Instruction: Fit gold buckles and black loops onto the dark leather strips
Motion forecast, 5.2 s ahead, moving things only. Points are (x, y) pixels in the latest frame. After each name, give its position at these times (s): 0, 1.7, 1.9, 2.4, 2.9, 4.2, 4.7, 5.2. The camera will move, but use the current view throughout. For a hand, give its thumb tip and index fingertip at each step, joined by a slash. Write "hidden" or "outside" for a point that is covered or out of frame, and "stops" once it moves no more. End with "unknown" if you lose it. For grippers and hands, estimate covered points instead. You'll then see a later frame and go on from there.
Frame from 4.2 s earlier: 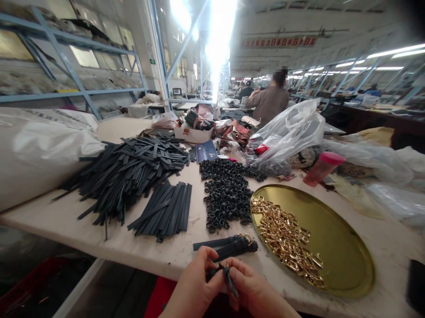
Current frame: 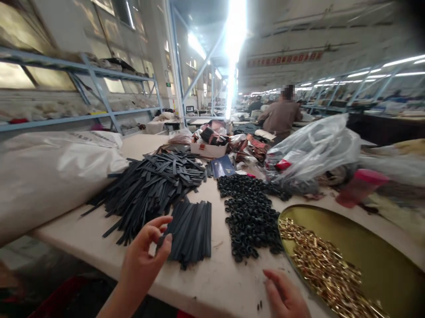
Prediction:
dark leather strip: hidden (287, 311) (285, 305) (280, 292) (276, 281) hidden hidden (266, 294)

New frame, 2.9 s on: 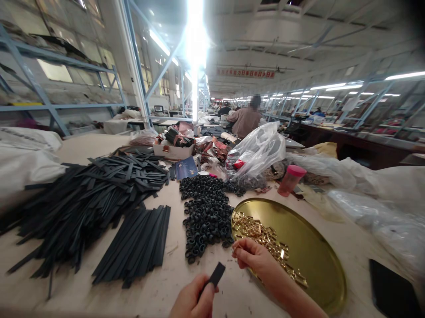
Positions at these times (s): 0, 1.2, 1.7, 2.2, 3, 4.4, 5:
dark leather strip: (214, 278) hidden hidden (203, 295) outside (205, 285) (206, 285)
gold buckle: (236, 248) hidden hidden hidden (205, 317) hidden hidden
right hand: (236, 250)/(233, 252) (222, 212)/(212, 208) (227, 197)/(209, 198) (199, 304)/(204, 302) outside (217, 272)/(215, 272) (218, 278)/(216, 276)

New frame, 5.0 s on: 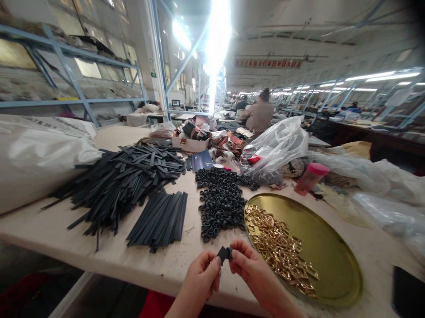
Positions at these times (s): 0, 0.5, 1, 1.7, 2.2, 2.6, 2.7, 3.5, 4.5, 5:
dark leather strip: (222, 255) (220, 261) (216, 266) (220, 275) (222, 279) (214, 282) (214, 281) (221, 287) (223, 307) (224, 290)
gold buckle: hidden hidden hidden hidden (220, 286) (216, 276) (218, 274) (236, 279) (242, 303) (239, 286)
small black loop: (230, 254) (224, 257) (223, 261) (224, 269) hidden hidden hidden hidden hidden hidden
left hand: (221, 255)/(217, 267) (222, 261)/(216, 275) (217, 264)/(218, 274) (220, 274)/(223, 285) (218, 286)/(222, 276) (219, 282)/(214, 276) (220, 281)/(214, 279) (225, 295)/(225, 287) (225, 314)/outside (225, 292)/(226, 312)
right hand: (233, 251)/(231, 250) (229, 256)/(225, 256) (228, 254)/(220, 249) (225, 267)/(221, 266) (223, 277)/(221, 282) (228, 274)/(222, 278) (224, 275)/(218, 280) (225, 281)/(225, 285) (231, 299)/(229, 304) (229, 285)/(226, 292)

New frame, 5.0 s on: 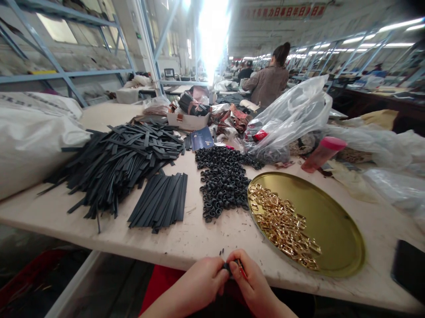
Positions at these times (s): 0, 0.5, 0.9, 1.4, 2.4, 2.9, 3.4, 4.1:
dark leather strip: (226, 268) (226, 257) (226, 260) (214, 240) (217, 239) stops
gold buckle: (242, 268) (241, 260) (240, 257) hidden hidden (245, 236) stops
small black loop: hidden hidden (228, 262) hidden hidden (238, 238) stops
dark leather strip: hidden hidden hidden hidden (216, 233) (207, 266) (184, 246) (216, 249)
small black loop: hidden hidden hidden hidden hidden hidden (229, 214) (222, 234)
left hand: (228, 271)/(228, 288) (228, 259)/(233, 272) (227, 257)/(225, 279) (197, 212)/(196, 214) (190, 237)/(194, 236) (215, 266)/(215, 257) (188, 250)/(194, 240) (206, 257)/(220, 245)
right hand: (231, 264)/(228, 269) (232, 258)/(225, 259) (233, 254)/(225, 255) (232, 233)/(233, 231) (248, 232)/(242, 221) (234, 211)/(233, 214) (228, 217)/(229, 213) (226, 233)/(227, 230)

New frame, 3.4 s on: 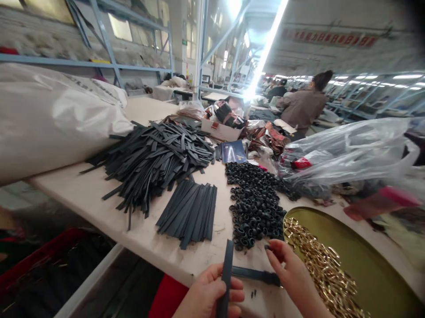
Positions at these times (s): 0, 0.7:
dark leather strip: (226, 278) (264, 295)
small black loop: (268, 248) (275, 280)
left hand: (233, 287)/(237, 274) (249, 299)/(265, 289)
right hand: (267, 251)/(267, 246) (284, 282)/(278, 274)

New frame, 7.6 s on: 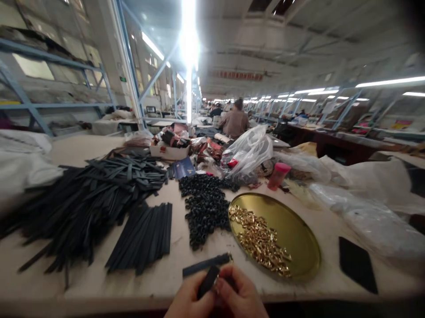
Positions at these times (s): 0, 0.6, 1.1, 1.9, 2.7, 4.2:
dark leather strip: (208, 283) (204, 283) (206, 280) (218, 292) (220, 288) (211, 272)
gold buckle: (218, 279) (214, 280) (219, 277) (218, 283) (212, 290) hidden
left hand: (219, 287)/(219, 291) (216, 283)/(216, 289) (209, 284)/(212, 294) (217, 304)/(217, 313) (217, 296)/(213, 306) (211, 276)/(212, 285)
right hand: (217, 282)/(216, 285) (217, 281)/(212, 281) (219, 277)/(214, 273) (220, 288)/(221, 284) (219, 286)/(221, 299) (219, 263)/(218, 263)

